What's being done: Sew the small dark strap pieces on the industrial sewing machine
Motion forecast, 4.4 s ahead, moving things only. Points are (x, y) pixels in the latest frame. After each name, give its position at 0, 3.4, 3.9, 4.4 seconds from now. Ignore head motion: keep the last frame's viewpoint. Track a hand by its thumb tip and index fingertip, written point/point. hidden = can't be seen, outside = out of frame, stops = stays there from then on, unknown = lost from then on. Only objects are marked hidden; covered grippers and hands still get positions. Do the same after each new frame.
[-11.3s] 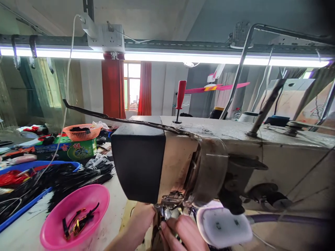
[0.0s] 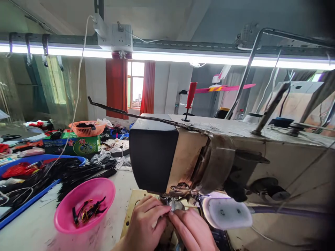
left hand: (164, 208)/(173, 212) (156, 210)/(166, 211) (157, 198)/(162, 201) (172, 190)/(173, 199)

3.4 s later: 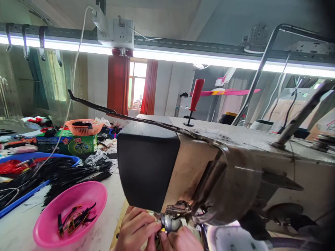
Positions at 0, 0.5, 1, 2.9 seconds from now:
small dark strap piece: (163, 227) (159, 233) (161, 232) (163, 220)
left hand: (149, 225)/(161, 227) (151, 209)/(157, 213) (168, 202)/(169, 213) (165, 215)/(155, 223)

